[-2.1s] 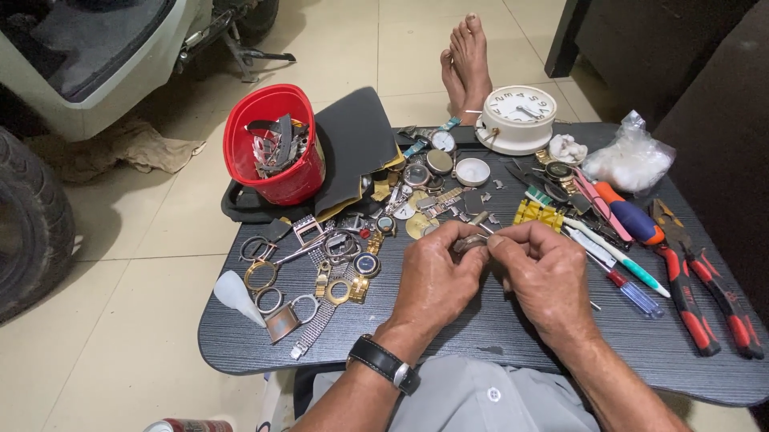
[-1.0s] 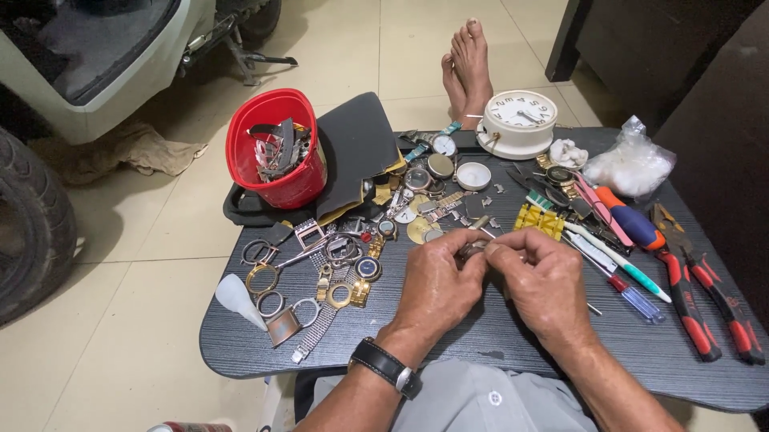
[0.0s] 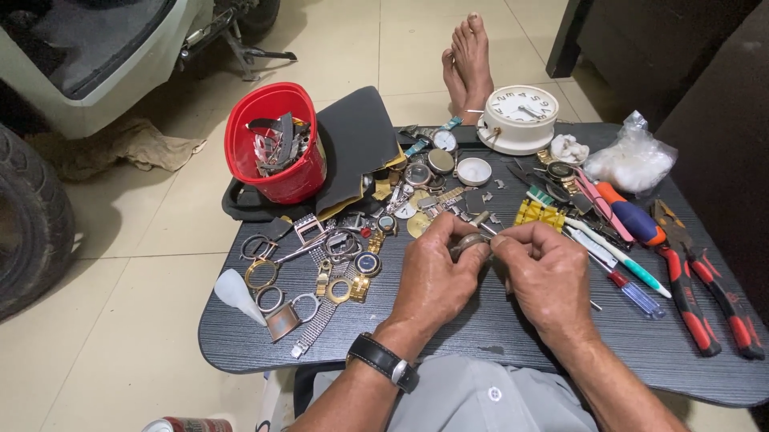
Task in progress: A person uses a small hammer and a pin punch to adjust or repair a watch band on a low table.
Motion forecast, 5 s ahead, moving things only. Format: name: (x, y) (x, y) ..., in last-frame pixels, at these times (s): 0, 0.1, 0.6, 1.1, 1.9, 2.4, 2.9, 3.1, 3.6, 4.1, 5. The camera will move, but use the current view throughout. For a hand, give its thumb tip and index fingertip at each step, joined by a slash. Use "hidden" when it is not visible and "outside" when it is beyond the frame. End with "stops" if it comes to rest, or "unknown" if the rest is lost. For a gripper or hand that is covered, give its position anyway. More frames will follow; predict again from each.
left hand: (480, 251)/(477, 236) (480, 250)/(475, 235) (477, 250)/(473, 234) (475, 250)/(471, 234) (475, 250)/(473, 235) (473, 249)/(471, 234) (470, 238)/(468, 230) (461, 233)/(459, 227) (454, 225)/(457, 229) (455, 220)/(462, 226) (450, 220)/(454, 224)
right hand: (500, 244)/(496, 238) (495, 245)/(494, 240) (494, 245)/(494, 240) (497, 245)/(496, 240) (492, 249)/(492, 243) (493, 246)/(492, 243) (493, 246)/(489, 243) (489, 249)/(485, 243) (485, 251)/(481, 246) (490, 248)/(486, 245) (486, 252)/(481, 251)

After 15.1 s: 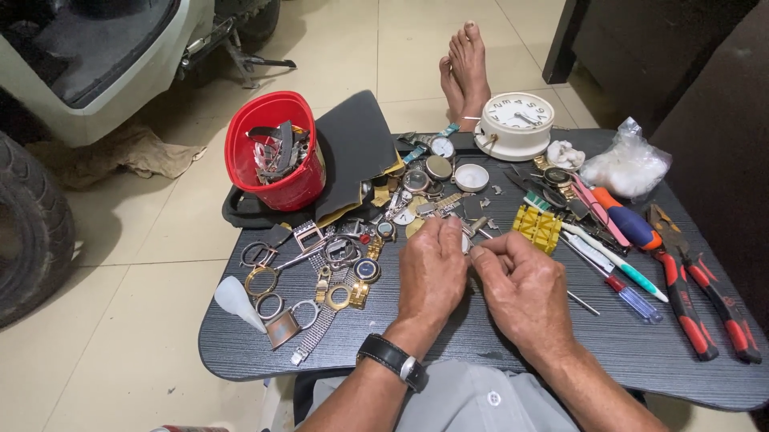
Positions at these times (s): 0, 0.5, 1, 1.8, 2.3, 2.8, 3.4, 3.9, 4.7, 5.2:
left hand: (454, 222)/(458, 249) (449, 222)/(454, 245) (444, 218)/(453, 233) (457, 224)/(470, 223) (446, 220)/(458, 232) (438, 217)/(449, 228) (452, 229)/(453, 231) (443, 224)/(455, 233) stops
right hand: (480, 257)/(478, 262) (477, 261)/(477, 270) (478, 259)/(476, 264) (479, 245)/(476, 246) (482, 241)/(483, 241) (476, 252)/(475, 255) (480, 253)/(479, 262) (481, 251)/(479, 254) stops

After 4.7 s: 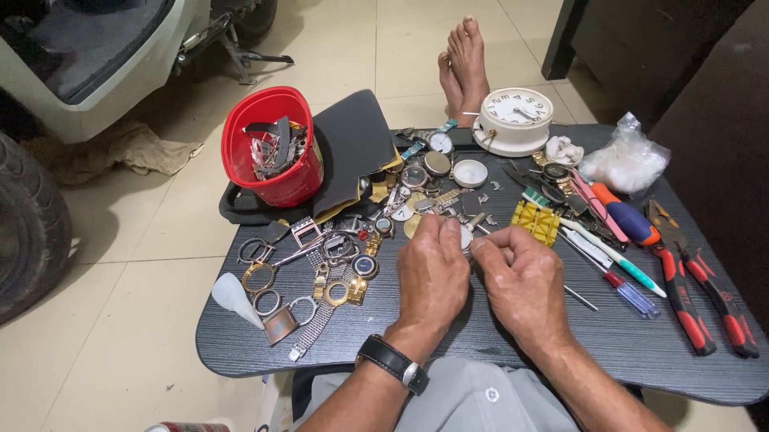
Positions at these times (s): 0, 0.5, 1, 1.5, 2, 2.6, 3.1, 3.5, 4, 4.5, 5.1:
right hand: (480, 247)/(477, 250) (480, 248)/(478, 249) (481, 247)/(479, 248) (481, 248)/(479, 256) (479, 247)/(478, 258) (480, 252)/(478, 253) (480, 249)/(479, 252) (478, 250)/(478, 253) (477, 255)/(478, 266) (476, 254)/(477, 266) (479, 250)/(475, 257)

